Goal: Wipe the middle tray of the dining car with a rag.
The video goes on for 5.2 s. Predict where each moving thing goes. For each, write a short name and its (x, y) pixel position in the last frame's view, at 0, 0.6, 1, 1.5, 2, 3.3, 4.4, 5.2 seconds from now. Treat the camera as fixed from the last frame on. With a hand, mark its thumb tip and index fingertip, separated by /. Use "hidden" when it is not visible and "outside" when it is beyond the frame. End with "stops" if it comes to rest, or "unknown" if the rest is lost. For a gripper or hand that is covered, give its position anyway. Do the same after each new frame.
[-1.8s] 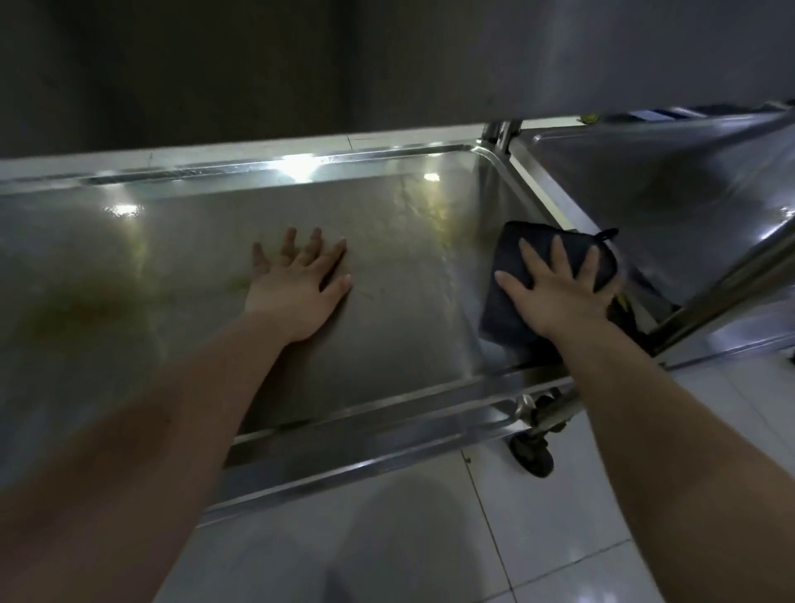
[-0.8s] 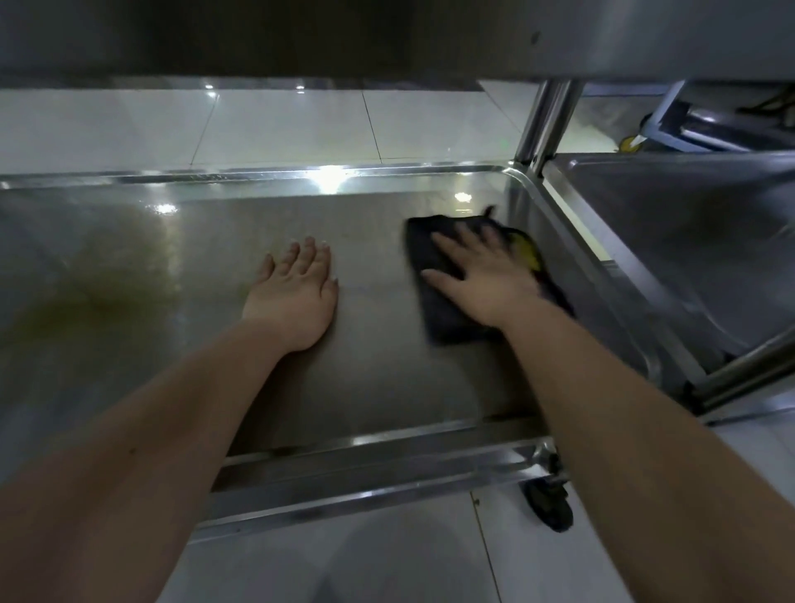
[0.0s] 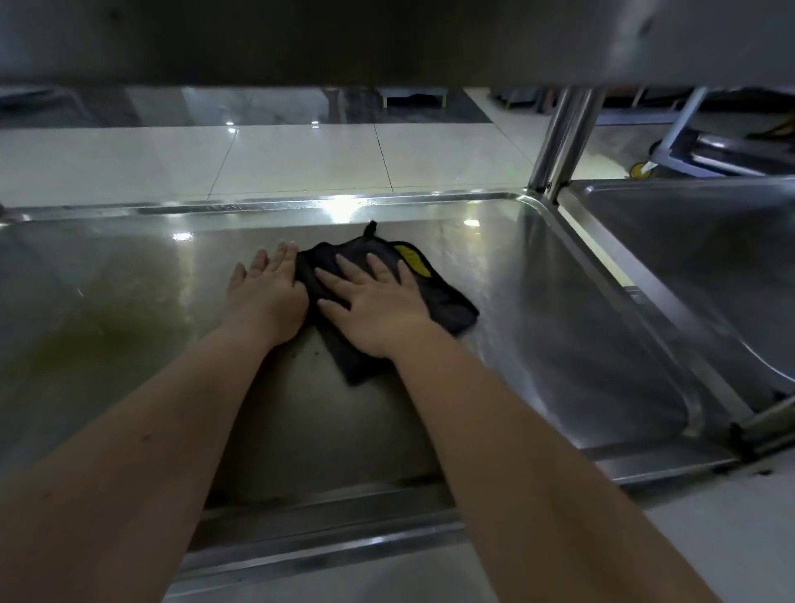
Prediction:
dark gray and yellow rag: (381, 301) (368, 284) (568, 264) (464, 261) (390, 286) (484, 280) (515, 391) (351, 412)
left hand: (295, 276)/(290, 239) (296, 275)/(294, 242) (302, 272)/(297, 242) (300, 272)/(294, 243) (299, 274)/(293, 246) (322, 284)/(314, 251) (329, 293)/(319, 257) (284, 255)/(293, 232)
right hand: (318, 301)/(316, 268) (305, 280)/(309, 251) (516, 246)/(531, 228) (416, 248)/(418, 222) (330, 284)/(333, 253) (442, 279)/(429, 248) (464, 402)/(443, 351) (275, 392)/(296, 342)

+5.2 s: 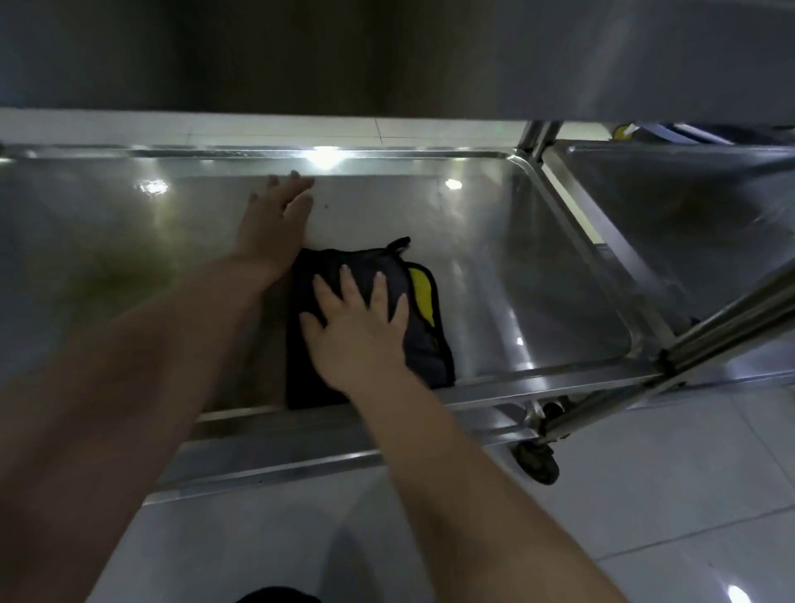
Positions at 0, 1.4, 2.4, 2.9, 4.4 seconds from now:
dark gray and yellow rag: (366, 326) (113, 335) (203, 356) (182, 354) (176, 284)
left hand: (307, 193)/(312, 173) (189, 334)/(164, 284) (269, 380)/(251, 308) (254, 375)/(243, 310) (244, 291)/(224, 245)
right hand: (307, 307)/(319, 269) (376, 291)/(381, 259) (333, 318)/(329, 283) (270, 334)/(265, 292) (343, 291)/(365, 255)

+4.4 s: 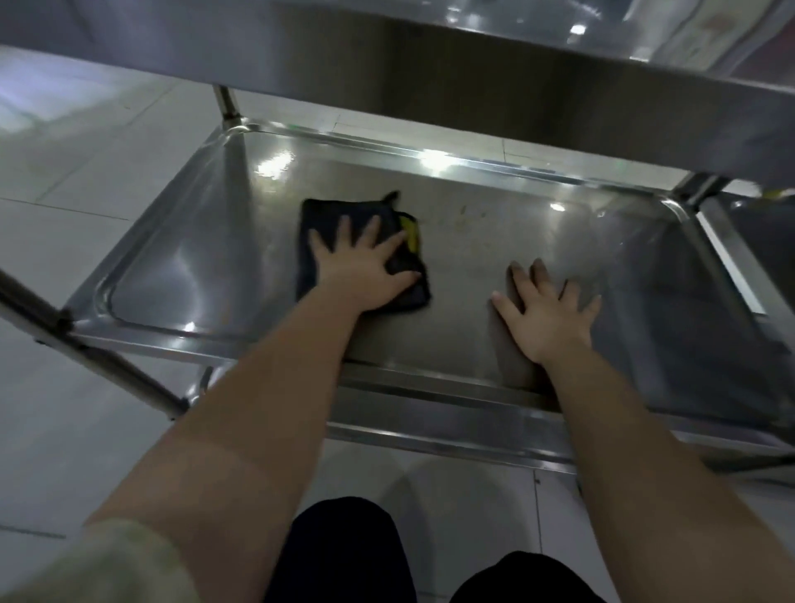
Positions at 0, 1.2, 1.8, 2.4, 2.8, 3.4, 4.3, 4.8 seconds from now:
dark gray and yellow rag: (361, 254) (288, 190) (398, 203) (317, 193) (337, 207) (278, 176) (199, 277) (312, 181)
left hand: (414, 272)/(401, 230) (334, 199)/(320, 173) (439, 221)/(434, 188) (364, 204)/(356, 174) (378, 222)/(379, 191) (325, 183)/(314, 157) (236, 313)/(252, 259) (356, 193)/(348, 166)
right hand: (496, 292)/(516, 265) (503, 269)/(524, 242) (500, 266)/(524, 239) (389, 238)/(408, 207) stops

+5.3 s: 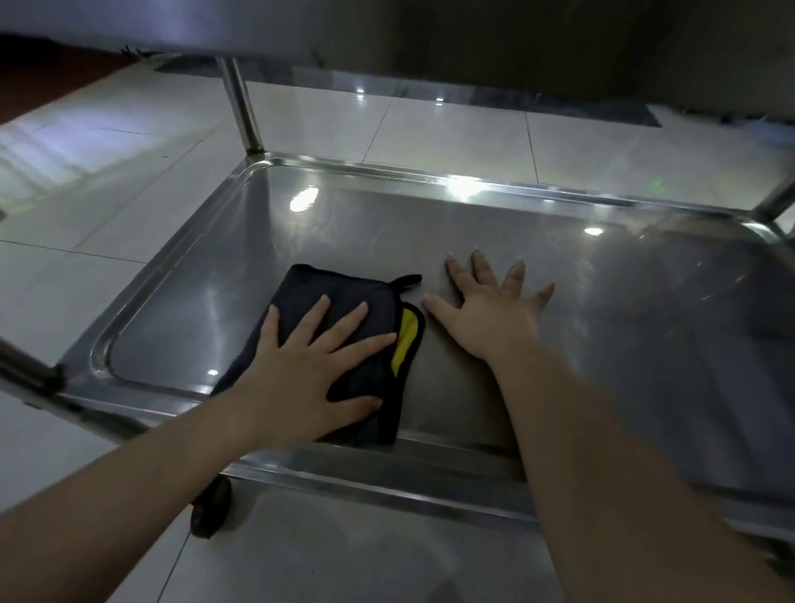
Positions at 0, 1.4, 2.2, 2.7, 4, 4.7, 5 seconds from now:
dark gray and yellow rag: (325, 354) (513, 396) (614, 403) (615, 411) outside (657, 491) (581, 477)
left hand: (375, 401)/(391, 327) (575, 461)/(580, 376) (709, 478)/(685, 395) (567, 429)/(511, 396) outside (548, 493)/(544, 452) (521, 465)/(526, 431)
right hand: (427, 293)/(454, 252) (609, 332)/(600, 311) (714, 378)/(705, 344) (596, 383)/(542, 332) outside (603, 475)/(617, 445) (538, 498)/(536, 451)

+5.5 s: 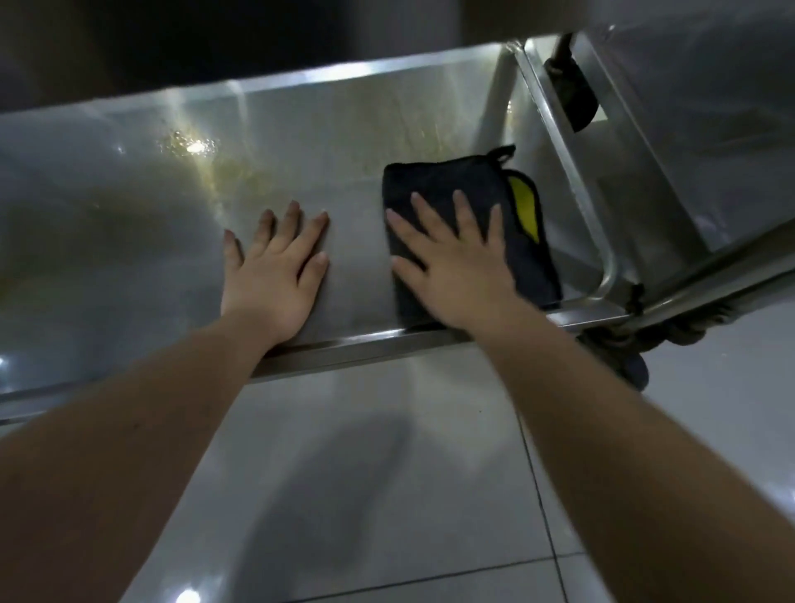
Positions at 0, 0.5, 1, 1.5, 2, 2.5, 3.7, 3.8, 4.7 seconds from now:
dark gray and yellow rag: (467, 239) (368, 218) (477, 158) (541, 163) (501, 236) (561, 230) (252, 277) (255, 275) (186, 226)
left hand: (320, 251)/(320, 210) (305, 249)/(284, 198) (310, 249)/(297, 204) (309, 251)/(289, 206) (308, 251)/(289, 206) (182, 272)/(172, 233) (151, 286)/(143, 236) (123, 279)/(116, 231) (120, 287)/(99, 242)
right hand: (395, 251)/(395, 203) (311, 238)/(298, 203) (420, 154)/(425, 120) (486, 161)/(493, 129) (454, 240)/(451, 198) (504, 221)/(519, 186) (189, 295)/(189, 249) (197, 289)/(196, 244) (126, 251)/(121, 212)

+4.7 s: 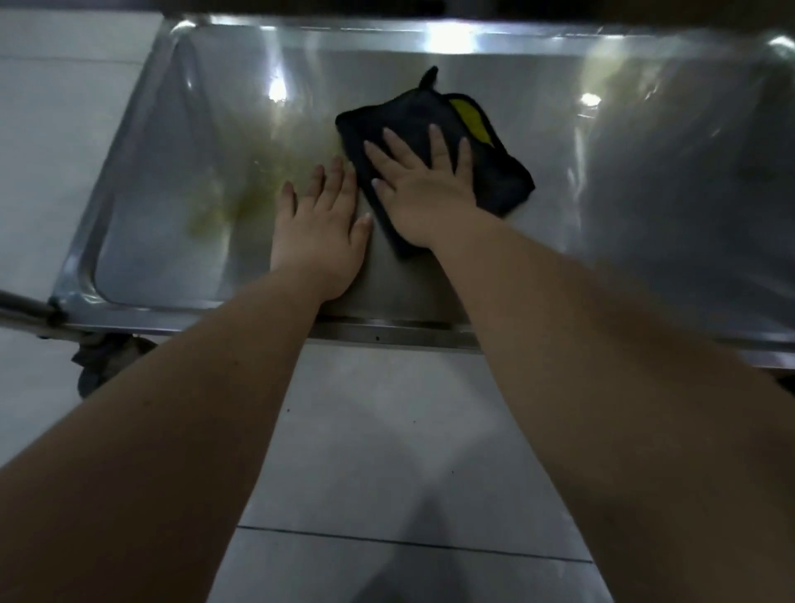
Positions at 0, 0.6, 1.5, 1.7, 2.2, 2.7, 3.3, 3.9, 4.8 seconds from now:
dark gray and yellow rag: (432, 165) (523, 169) (356, 196) (270, 197) (359, 222) (301, 225) (226, 229) (364, 241) (235, 158)
left hand: (364, 212)/(347, 164) (362, 204)/(349, 158) (419, 229)/(411, 182) (343, 217)/(329, 175) (413, 266)/(405, 203) (372, 255)/(359, 197) (289, 268)/(276, 207) (428, 281)/(428, 220) (312, 176)/(288, 131)
right hand: (376, 178)/(371, 138) (459, 168)/(470, 129) (497, 232)/(510, 189) (486, 240)/(501, 193) (491, 246)/(505, 197) (496, 256)/(501, 217) (470, 272)/(497, 220) (441, 267)/(441, 219) (434, 257)/(445, 209)

